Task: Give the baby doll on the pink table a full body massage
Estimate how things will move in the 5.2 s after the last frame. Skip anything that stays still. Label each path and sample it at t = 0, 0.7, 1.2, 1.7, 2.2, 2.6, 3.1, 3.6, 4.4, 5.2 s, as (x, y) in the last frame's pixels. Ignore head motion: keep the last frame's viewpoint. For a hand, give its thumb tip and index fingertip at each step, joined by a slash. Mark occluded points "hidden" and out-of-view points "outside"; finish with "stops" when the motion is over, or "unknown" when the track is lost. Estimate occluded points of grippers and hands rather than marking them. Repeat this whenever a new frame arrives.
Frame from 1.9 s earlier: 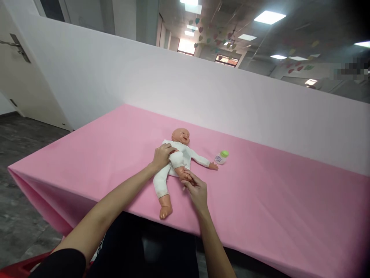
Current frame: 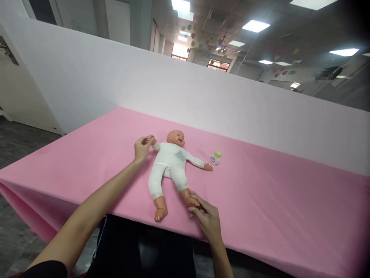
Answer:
left hand: (153, 139)/(152, 139) (158, 137)/(157, 138) (172, 151)/(171, 152) (141, 138)/(142, 141) (157, 138)/(156, 139) (173, 154)/(173, 155) (148, 136)/(148, 137) (136, 144)/(134, 148) (164, 193)/(153, 171) (174, 144)/(166, 133)
right hand: (190, 206)/(189, 193) (192, 201)/(192, 188) (179, 182)/(177, 171) (191, 217)/(189, 204) (190, 204)/(188, 191) (179, 181)/(177, 170) (190, 207)/(190, 194) (184, 222)/(187, 209) (175, 220)/(176, 216) (195, 167)/(190, 173)

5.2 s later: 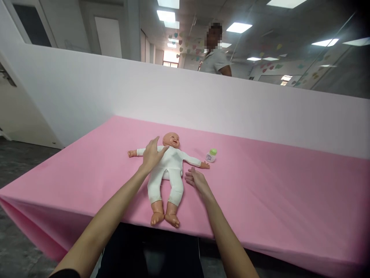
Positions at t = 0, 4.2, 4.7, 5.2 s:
right hand: (191, 166)/(187, 172) (149, 157)/(154, 152) unknown

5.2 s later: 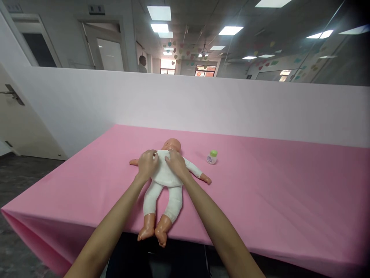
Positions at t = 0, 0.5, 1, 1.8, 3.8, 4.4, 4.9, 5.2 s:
left hand: (156, 156)/(158, 156) (162, 161)/(162, 164) (165, 146)/(158, 142) (166, 148)/(163, 146) (152, 155)/(162, 143) (159, 163)/(177, 157) (164, 161)/(165, 156) (164, 157)/(166, 157)

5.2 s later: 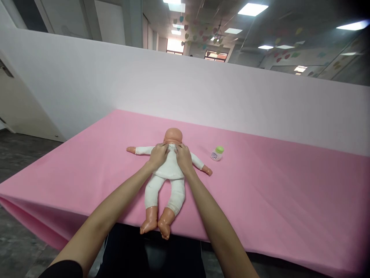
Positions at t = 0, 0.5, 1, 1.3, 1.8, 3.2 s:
left hand: (168, 150)/(170, 149) (166, 150)/(168, 154) (169, 154)/(169, 157) (167, 153)/(169, 157) (169, 157)/(168, 161) (170, 164)/(167, 169)
right hand: (177, 149)/(173, 147) (178, 152)/(174, 156) (176, 155)/(174, 158) (177, 154)/(174, 158) (176, 160)/(173, 165) unknown

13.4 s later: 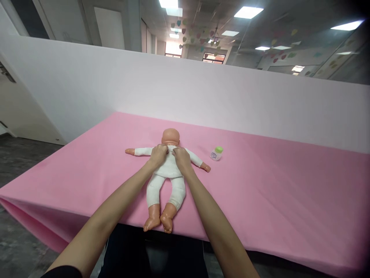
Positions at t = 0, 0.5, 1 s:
left hand: (164, 151)/(166, 154) (165, 154)/(165, 159) (164, 159)/(164, 163)

